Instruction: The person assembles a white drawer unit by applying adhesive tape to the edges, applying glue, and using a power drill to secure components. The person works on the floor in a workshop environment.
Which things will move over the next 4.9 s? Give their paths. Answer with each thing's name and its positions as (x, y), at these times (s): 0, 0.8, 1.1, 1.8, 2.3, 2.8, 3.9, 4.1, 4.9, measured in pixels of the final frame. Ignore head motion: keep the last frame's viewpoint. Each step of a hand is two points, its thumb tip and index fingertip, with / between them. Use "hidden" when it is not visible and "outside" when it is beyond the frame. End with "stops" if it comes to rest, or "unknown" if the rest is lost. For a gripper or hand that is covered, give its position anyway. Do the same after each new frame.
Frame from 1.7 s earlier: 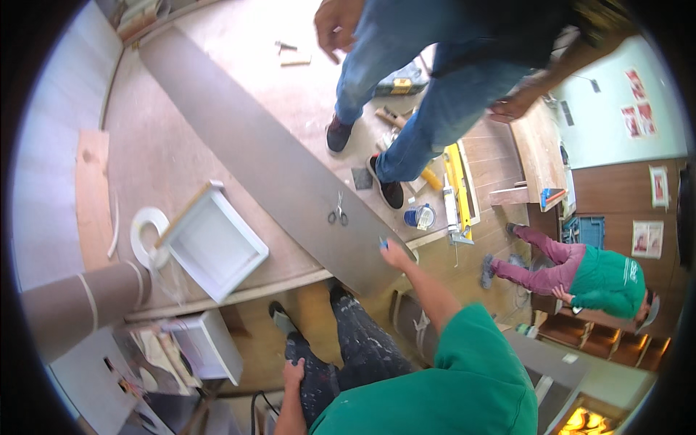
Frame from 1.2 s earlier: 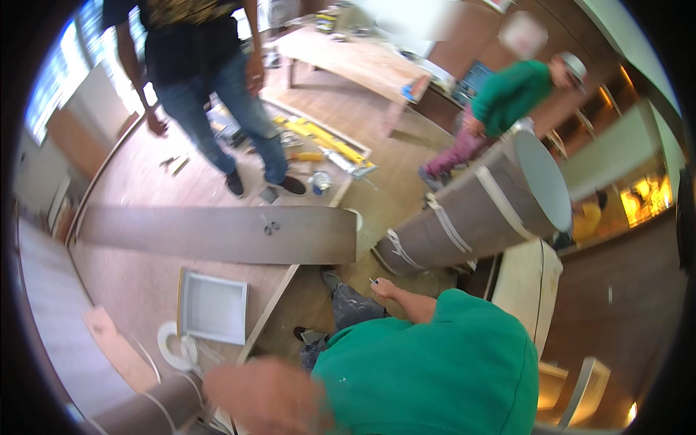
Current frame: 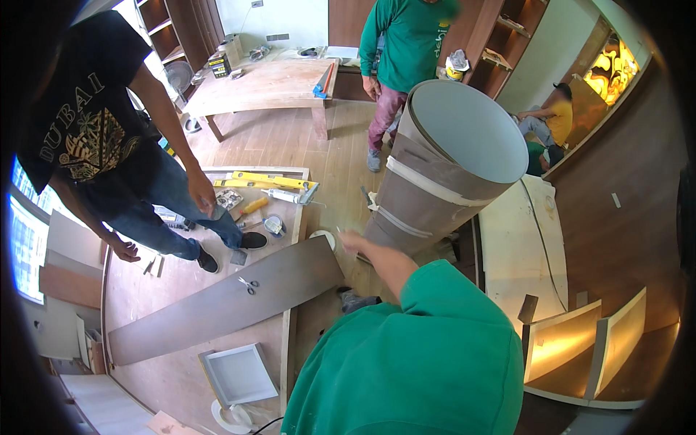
small blue utility knife: (341, 233) (329, 198) (322, 223) (296, 221) stops
dark blue and red cordless drill: (309, 52) (309, 52) (309, 52) (309, 52) (309, 52) (309, 52) (363, 80) (369, 96) (295, 260)
left hand: (328, 429)/(329, 398) (305, 331)/(298, 331) (314, 331)/(322, 335) (345, 339)/(345, 349) (317, 304)/(317, 310) (304, 304)/(307, 313) (310, 324)/(321, 330) (311, 323)/(317, 326) (251, 334)/(260, 295)
right hand: (344, 225)/(348, 232) (326, 199)/(330, 198) (325, 227)/(329, 224) (301, 222)/(300, 216) (296, 166)/(297, 167) (322, 88)/(324, 90) (366, 63)/(356, 52) (369, 80)/(356, 77) (280, 267)/(296, 270)

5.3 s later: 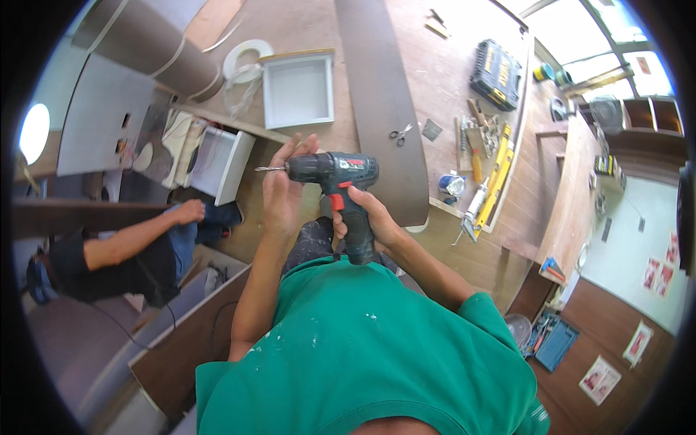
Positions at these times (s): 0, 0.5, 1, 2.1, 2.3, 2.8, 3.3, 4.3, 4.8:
dark blue and red cordless drill: (343, 179) (268, 189) (267, 232) (259, 235) (251, 229) (239, 241) (245, 217) (248, 214) (252, 225)
left hand: (266, 170)/(296, 136) (212, 203)/(207, 180) (253, 218)/(248, 218) (246, 221)/(244, 222) (240, 218)/(236, 216) (232, 236)/(228, 236) (237, 224)/(233, 225) (240, 213)/(236, 217) (243, 226)/(240, 231)
right hand: (353, 189)/(338, 208) (263, 203)/(255, 223) (269, 232)/(282, 236) (314, 150)/(315, 135) (315, 146)/(315, 129) (317, 140)/(315, 126) (316, 135)/(318, 115) (292, 156)/(288, 150) (284, 157)/(280, 151)

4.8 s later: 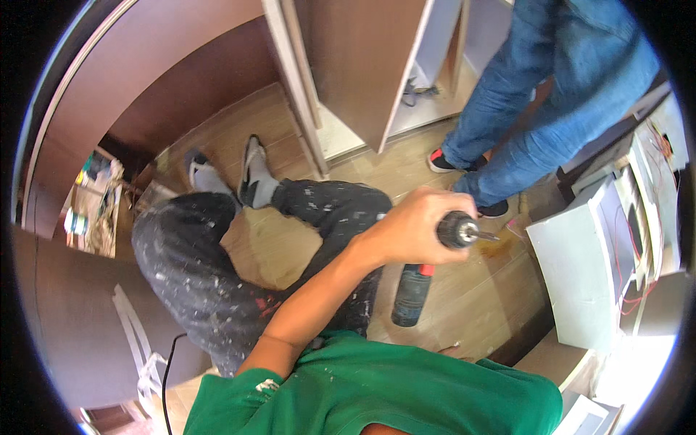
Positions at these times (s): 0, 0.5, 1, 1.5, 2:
dark blue and red cordless drill: (431, 256) (431, 217) (318, 163) (254, 152) (254, 130)
left hand: (463, 245)/(463, 227) (456, 200)/(455, 188) (346, 137)/(337, 127) (277, 122)/(269, 113) (261, 115)/(256, 112)
right hand: (451, 349)/(463, 349) (454, 351)/(463, 352) (457, 321)/(466, 318) (412, 251)/(415, 248) (299, 176)/(314, 145)

